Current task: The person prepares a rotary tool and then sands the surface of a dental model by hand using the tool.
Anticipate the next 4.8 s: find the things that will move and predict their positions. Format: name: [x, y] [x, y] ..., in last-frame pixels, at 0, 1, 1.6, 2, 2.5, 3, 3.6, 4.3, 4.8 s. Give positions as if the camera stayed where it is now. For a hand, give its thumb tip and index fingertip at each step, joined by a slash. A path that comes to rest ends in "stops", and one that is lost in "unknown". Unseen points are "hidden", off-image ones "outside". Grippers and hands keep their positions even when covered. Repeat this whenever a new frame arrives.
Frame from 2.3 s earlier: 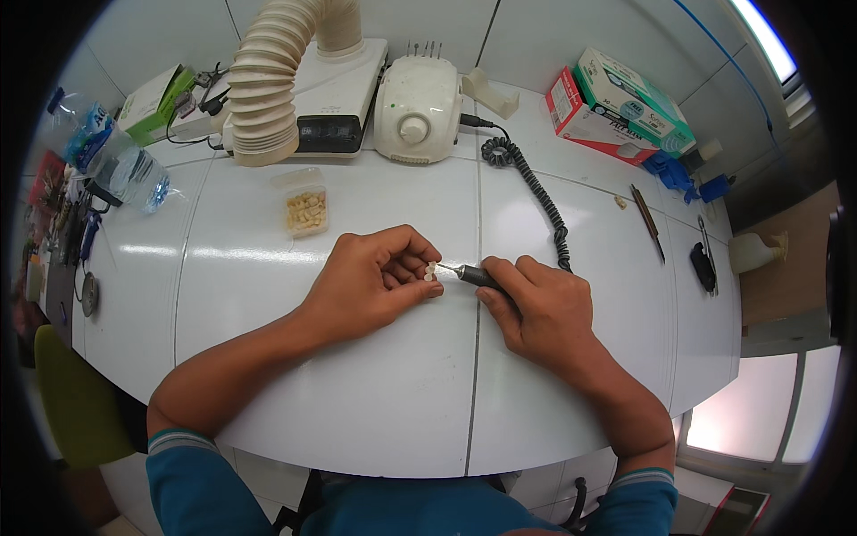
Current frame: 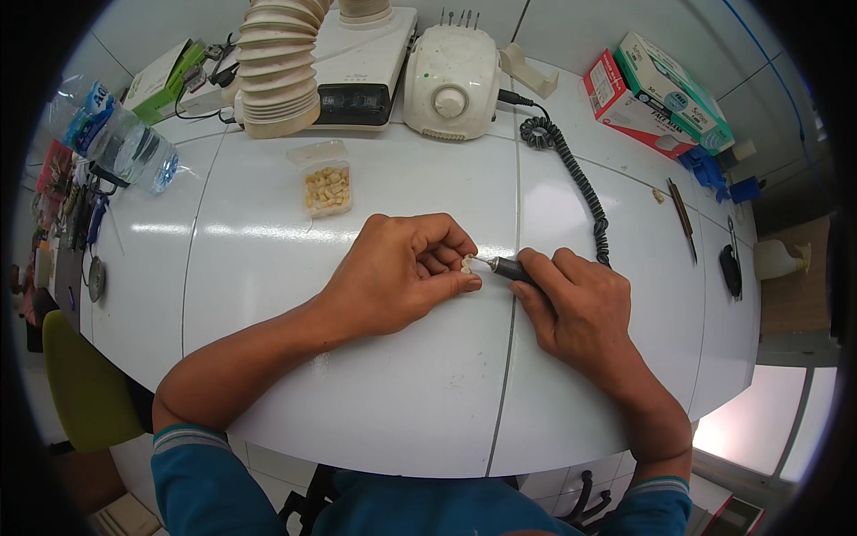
dark gray corded rotary tool handpiece: [514, 269] [515, 272] [514, 271] [514, 271] [515, 271] [515, 272] [515, 273] [513, 277] [523, 285]

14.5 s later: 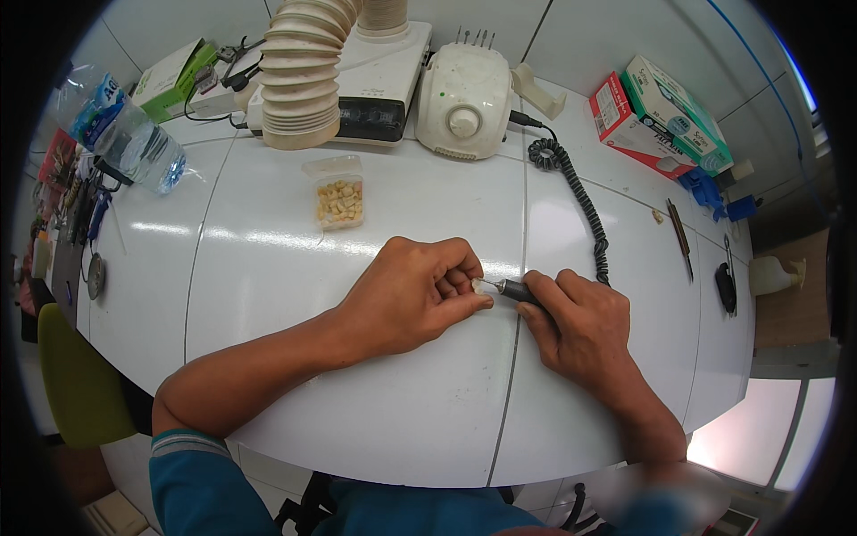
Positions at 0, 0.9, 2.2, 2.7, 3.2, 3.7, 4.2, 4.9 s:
dark gray corded rotary tool handpiece: [520, 292] [520, 291] [520, 292] [532, 277] [531, 275] [531, 280] [526, 290] [520, 297]
small ivory dental model: [478, 285] [479, 285] [478, 286] [473, 274] [454, 241] [453, 248] [453, 257] [469, 270]
left hand: [485, 306]/[471, 282] [485, 306]/[471, 282] [484, 306]/[471, 282] [473, 292]/[478, 266] [450, 252]/[472, 223] [439, 249]/[464, 237] [443, 259]/[466, 254] [459, 277]/[471, 264]
right hand: [521, 309]/[530, 283] [521, 308]/[531, 282] [521, 309]/[531, 284] [528, 292]/[539, 275] [531, 289]/[542, 277] [532, 295]/[541, 281] [525, 306]/[536, 286] [521, 313]/[532, 292]

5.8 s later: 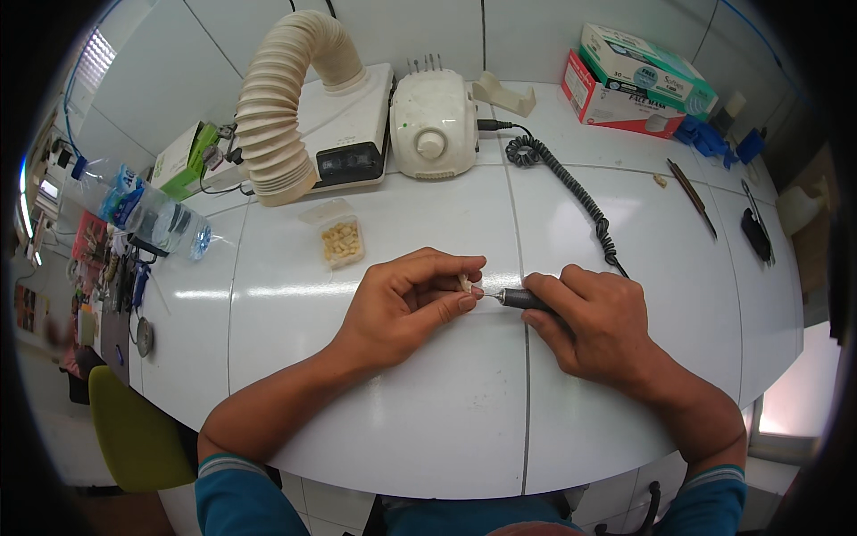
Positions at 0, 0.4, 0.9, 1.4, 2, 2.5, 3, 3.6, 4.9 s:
small ivory dental model: [465, 284] [467, 287] [470, 290] [473, 294] [471, 295] [471, 296] [472, 296] [471, 296] [478, 302]
left hand: [467, 300]/[482, 262] [465, 305]/[486, 268] [469, 305]/[484, 271] [469, 308]/[475, 283] [470, 309]/[476, 285] [462, 308]/[469, 289] [463, 309]/[472, 288] [467, 304]/[480, 288] [476, 310]/[472, 298]

